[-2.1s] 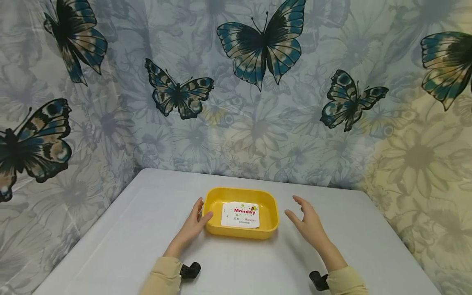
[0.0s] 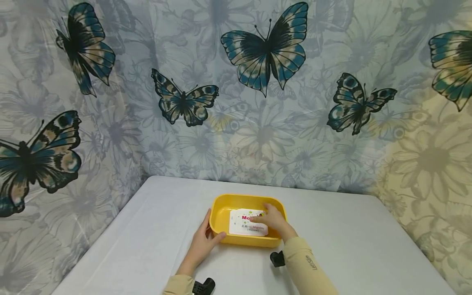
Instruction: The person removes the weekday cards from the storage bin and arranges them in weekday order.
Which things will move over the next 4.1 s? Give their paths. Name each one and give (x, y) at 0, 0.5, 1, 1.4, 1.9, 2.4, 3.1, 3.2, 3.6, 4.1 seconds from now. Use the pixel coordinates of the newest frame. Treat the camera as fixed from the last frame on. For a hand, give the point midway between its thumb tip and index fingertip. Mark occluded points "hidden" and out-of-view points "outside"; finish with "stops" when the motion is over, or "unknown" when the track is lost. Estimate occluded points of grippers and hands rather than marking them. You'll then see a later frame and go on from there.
white Monday card: (251, 222) (251, 222) (251, 222) (251, 223) (251, 222) (254, 220) (260, 213) (262, 211) (280, 215) (306, 223)
right hand: (264, 212) (265, 217) (266, 218) (267, 220) (266, 220) (267, 215) (277, 205) (280, 204) (301, 208) (326, 220)

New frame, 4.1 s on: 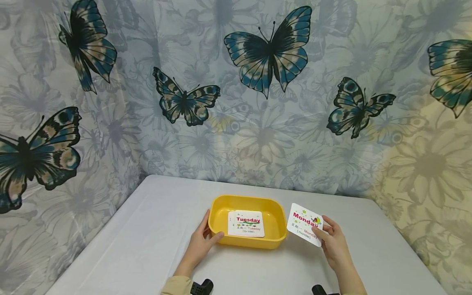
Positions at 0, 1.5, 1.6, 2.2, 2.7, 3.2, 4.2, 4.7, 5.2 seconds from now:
right hand: (325, 222) (317, 224) (316, 224) (318, 226) (319, 226) (318, 226) (304, 207) (285, 204) (269, 206)

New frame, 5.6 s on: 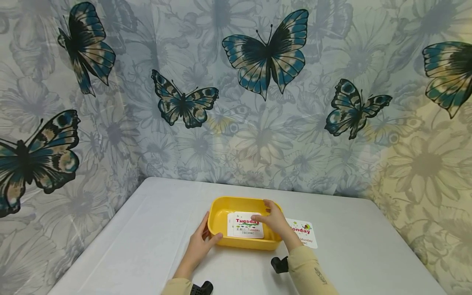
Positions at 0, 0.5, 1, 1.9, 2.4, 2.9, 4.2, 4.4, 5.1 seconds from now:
white Tuesday card: (247, 225) (247, 225) (247, 225) (247, 225) (248, 225) (249, 225) (248, 221) (249, 218) (260, 214)
right hand: (264, 209) (264, 212) (262, 218) (262, 223) (263, 224) (264, 226) (263, 212) (264, 210) (277, 206)

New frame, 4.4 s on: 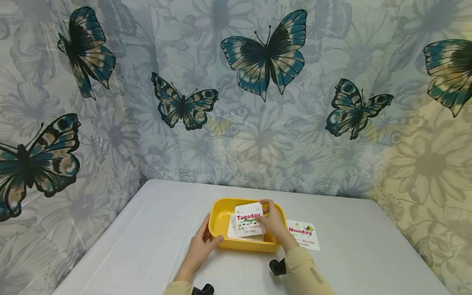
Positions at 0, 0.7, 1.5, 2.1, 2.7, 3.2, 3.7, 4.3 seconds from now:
white Tuesday card: (250, 220) (261, 216) (299, 218) (321, 229) (334, 236) stops
right hand: (265, 211) (278, 207) (318, 210) (341, 223) (354, 229) (354, 230) (353, 231) (353, 235)

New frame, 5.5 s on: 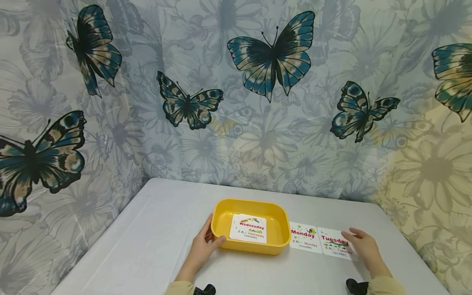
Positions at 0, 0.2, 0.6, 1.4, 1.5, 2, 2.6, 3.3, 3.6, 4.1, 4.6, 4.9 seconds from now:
right hand: (354, 230) (348, 226) (328, 218) (281, 218) (276, 219) (265, 215) (262, 221) (265, 227) (266, 227) (267, 228) (268, 227) (270, 223)

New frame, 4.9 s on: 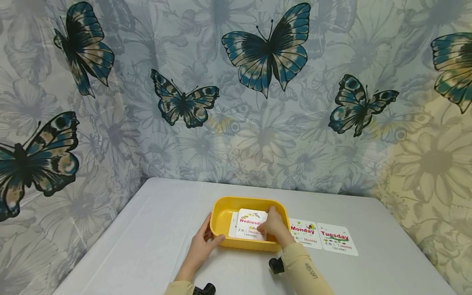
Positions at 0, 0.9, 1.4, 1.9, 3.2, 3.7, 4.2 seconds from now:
white Wednesday card: (251, 225) (258, 215) (275, 213) (310, 226) hidden hidden hidden
right hand: (268, 220) (277, 206) (296, 205) (330, 216) unknown

